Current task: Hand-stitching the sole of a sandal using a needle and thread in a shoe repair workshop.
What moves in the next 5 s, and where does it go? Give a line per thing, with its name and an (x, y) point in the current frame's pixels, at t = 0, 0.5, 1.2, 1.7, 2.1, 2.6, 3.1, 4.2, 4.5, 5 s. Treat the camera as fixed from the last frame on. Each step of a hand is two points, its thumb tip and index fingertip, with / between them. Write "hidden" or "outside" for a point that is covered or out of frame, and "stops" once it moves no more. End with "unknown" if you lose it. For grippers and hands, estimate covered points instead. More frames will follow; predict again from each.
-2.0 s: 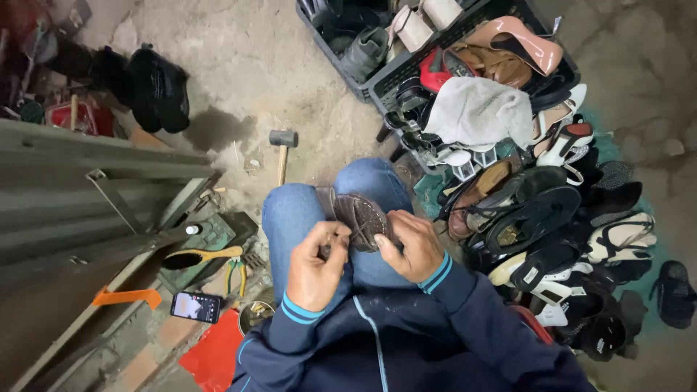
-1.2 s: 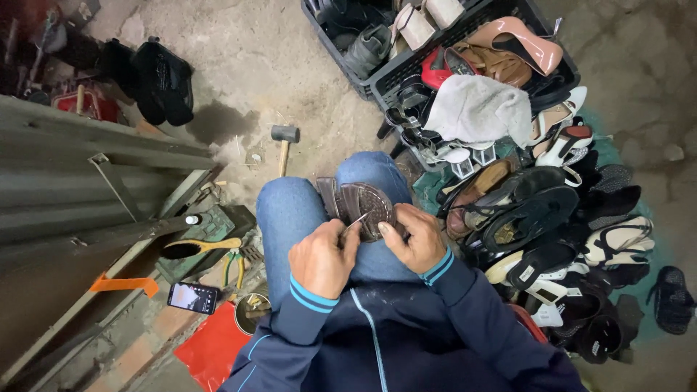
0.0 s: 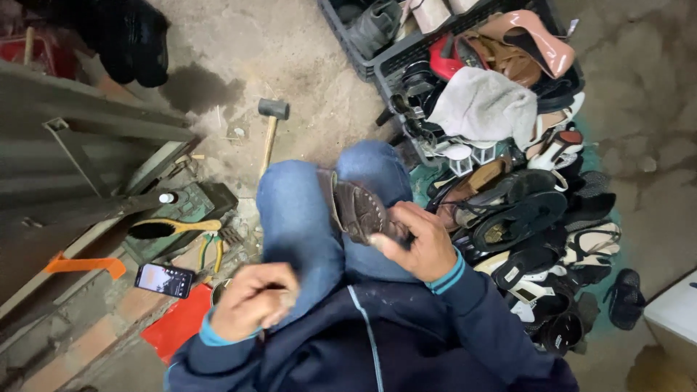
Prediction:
dark brown leather sandal: (357, 211) (341, 211) (343, 206) (357, 203) (373, 233) (371, 311) (462, 258) (458, 221) (457, 222) (453, 252)
stitching awl needle: (281, 298) (289, 258) (337, 248) (351, 242) (380, 285) (274, 299) (342, 259) (387, 221) stops
left hand: (293, 297)/(290, 306) (315, 246)/(296, 205) (346, 243)/(354, 234) (360, 239)/(367, 227) (395, 289)/(382, 249) (322, 287)/(306, 274) (377, 245)/(370, 257) (382, 242)/(387, 211) stops
right hand: (373, 235)/(397, 235) (421, 206)/(426, 182) (361, 250)/(373, 206) (383, 231)/(387, 227) (407, 244)/(438, 250) (392, 270)/(360, 244) (458, 263)/(453, 230) (476, 222)/(462, 210) (475, 220)/(465, 206) (455, 269)/(459, 248)

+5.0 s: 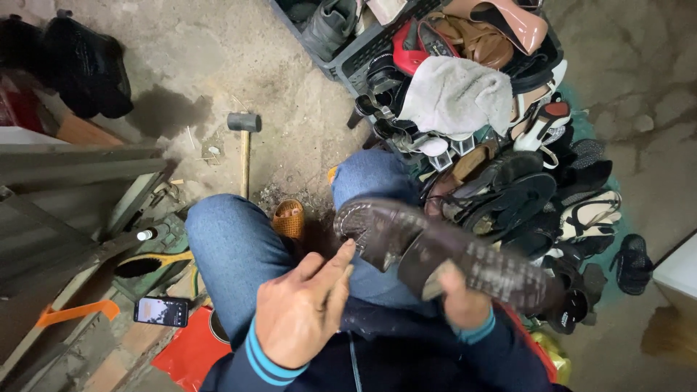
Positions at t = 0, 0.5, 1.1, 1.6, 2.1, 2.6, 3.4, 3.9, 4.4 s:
dark brown leather sandal: (441, 253) (323, 300) (329, 288) (329, 286) (299, 317) (317, 300) (317, 300) (317, 300) (310, 295)
stitching awl needle: (351, 253) hidden hidden (359, 224) (292, 241) (300, 249) (301, 243) (300, 238) hidden
left hand: (347, 272)/(352, 241) (318, 272)/(331, 252) (326, 262)/(334, 265) (335, 256)/(341, 267) (268, 272)/(279, 268) (269, 270)/(281, 263) (266, 263)/(280, 246) (264, 258)/(277, 243) (268, 248)/(274, 242)
right hand: (442, 274)/(443, 253) (373, 322)/(361, 277) (390, 300)/(364, 275) (392, 301)/(361, 276) (331, 320)/(300, 298) (369, 233)/(366, 213) (313, 254)/(306, 242) (314, 251)/(305, 238) (319, 247)/(279, 223)

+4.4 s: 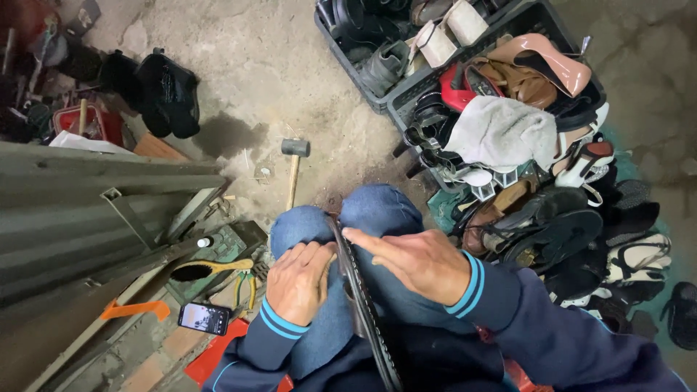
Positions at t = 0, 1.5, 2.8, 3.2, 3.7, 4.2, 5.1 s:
dark brown leather sandal: (363, 305) (368, 309) (373, 329) (371, 324) (362, 310) (370, 308) (397, 298)
stitching awl needle: hidden (328, 264) (293, 275) (279, 291) (286, 318) (310, 282) (346, 256)
left hand: (330, 256)/(335, 251) (341, 268)/(323, 263) (292, 279)/(287, 304) (306, 280)/(295, 272) (306, 299)/(298, 326) (328, 266)/(315, 273) (338, 255)/(340, 243)
right hand: (380, 257)/(350, 231) (377, 267)/(343, 251) (317, 274)/(314, 261) (320, 261)/(326, 264) (348, 271)/(347, 231) (427, 328)/(456, 342) (425, 317)/(425, 281)

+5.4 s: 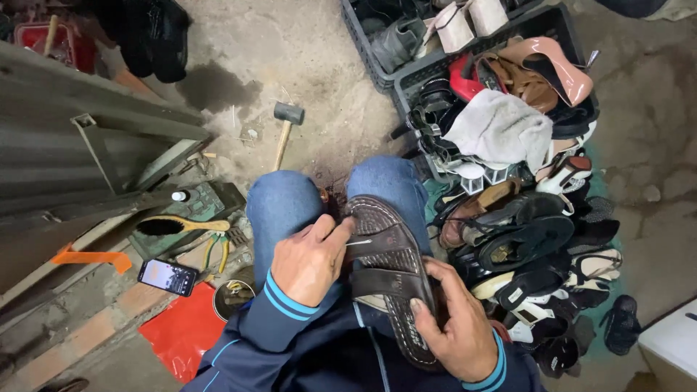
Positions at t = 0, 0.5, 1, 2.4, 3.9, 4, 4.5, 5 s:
dark brown leather sandal: (392, 278) (393, 277) (359, 274) (405, 272) (444, 254) (444, 255) (450, 245) (449, 246)
stitching awl needle: (357, 243) (341, 244) (276, 271) (359, 321) (362, 224) (361, 223) (363, 221) (369, 225)
left hand: (342, 237)/(350, 222) (351, 244)/(351, 242) (300, 261)/(277, 283) (360, 293)/(366, 262) (354, 248)/(356, 221) (354, 244)/(354, 220) (361, 237)/(357, 217) (365, 242)/(364, 223)
right hand: (415, 299)/(421, 263) (409, 303)/(417, 268) (364, 309)/(384, 253) (448, 315)/(443, 279) (418, 259)/(421, 255) (419, 260)/(422, 255) (429, 251)/(430, 251) (429, 252)/(430, 251)

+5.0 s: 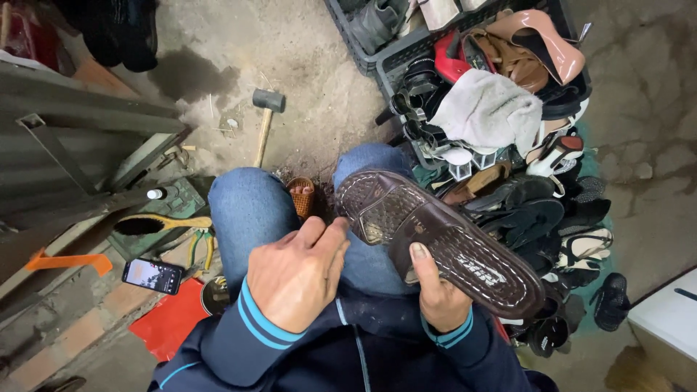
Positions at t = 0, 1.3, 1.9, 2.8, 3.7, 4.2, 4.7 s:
dark brown leather sandal: (436, 240) (428, 245) (344, 297) (327, 278) (317, 292) stops
stitching awl needle: (348, 223) (351, 223) (302, 246) (329, 224) stops
left hand: (344, 242)/(343, 222) (343, 246)/(346, 221) (296, 262)/(300, 248) (309, 256)/(303, 251) (291, 254)/(292, 254) stops
right hand: (415, 247)/(415, 247) (413, 251)/(409, 250) (355, 294)/(345, 256) (362, 293)/(334, 262) (374, 247)/(363, 250) (344, 239)/(336, 218) (375, 222)/(320, 198)

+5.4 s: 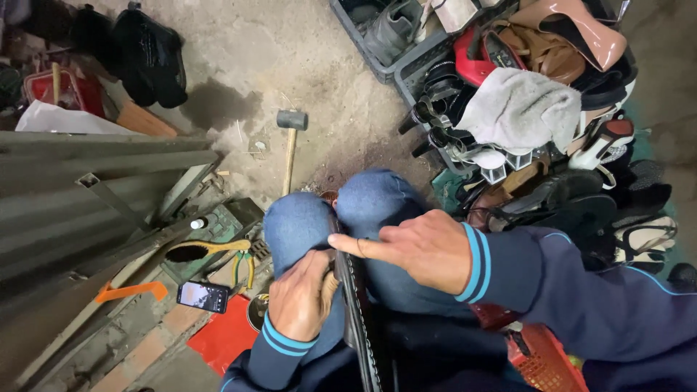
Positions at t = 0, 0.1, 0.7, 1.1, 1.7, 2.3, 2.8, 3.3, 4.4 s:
dark brown leather sandal: (357, 310) (358, 313) (350, 314) (379, 306) (379, 306) (381, 323) (381, 300) (371, 294) (394, 289)
stitching awl needle: (331, 268) (329, 273) (276, 336) (285, 325) (295, 330) (308, 320) (343, 345) (379, 349) (336, 270)
thin dark thread: (359, 247) (357, 251) (304, 298) (326, 295) (321, 292) (327, 303) hidden hidden hidden
left hand: (340, 271)/(334, 261) (339, 275)/(328, 270) (291, 328)/(272, 355) (298, 315)/(294, 343) (312, 320)/(291, 344) (334, 309)/(320, 281) (357, 322)/(346, 344) (395, 346)/(398, 323) (348, 271)/(341, 261)
right hand: (406, 244)/(336, 238) (400, 248)/(333, 245) (369, 263)/(322, 241) (395, 319)/(413, 315) (328, 333)/(318, 304) (330, 300)/(332, 292) (388, 288)/(376, 247) (394, 312)/(388, 306) (414, 305)/(395, 279)

